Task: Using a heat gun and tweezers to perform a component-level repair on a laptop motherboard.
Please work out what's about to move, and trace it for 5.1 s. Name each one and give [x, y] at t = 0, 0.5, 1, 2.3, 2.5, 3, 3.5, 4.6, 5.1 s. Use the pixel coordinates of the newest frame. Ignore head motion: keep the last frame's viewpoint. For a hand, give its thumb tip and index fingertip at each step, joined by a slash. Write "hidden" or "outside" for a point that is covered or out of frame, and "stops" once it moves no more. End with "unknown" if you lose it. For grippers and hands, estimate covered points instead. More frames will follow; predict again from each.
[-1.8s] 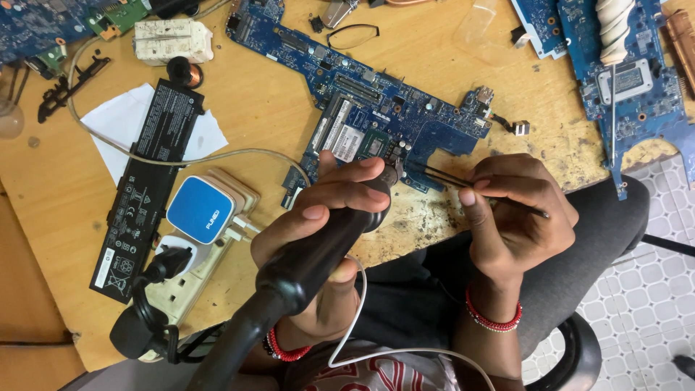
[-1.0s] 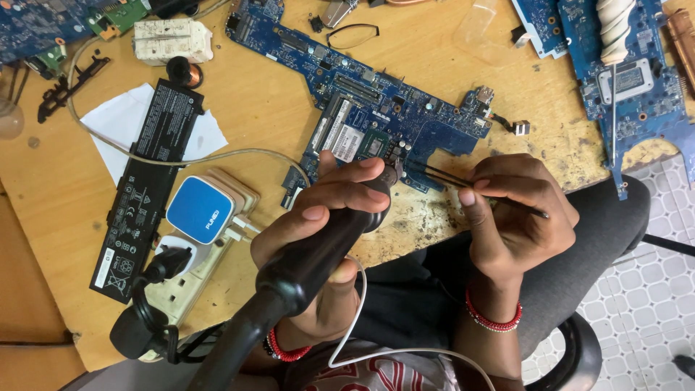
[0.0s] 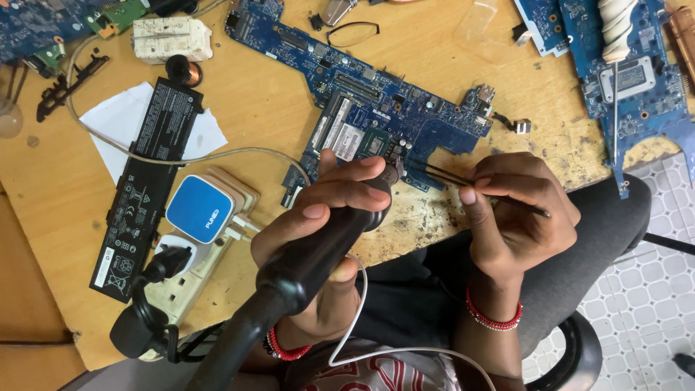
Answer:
right hand: [469, 182]/[483, 190] [467, 184]/[483, 190] [466, 185]/[480, 192] [464, 185]/[474, 193] [464, 184]/[475, 192] [461, 186]/[474, 193] stops

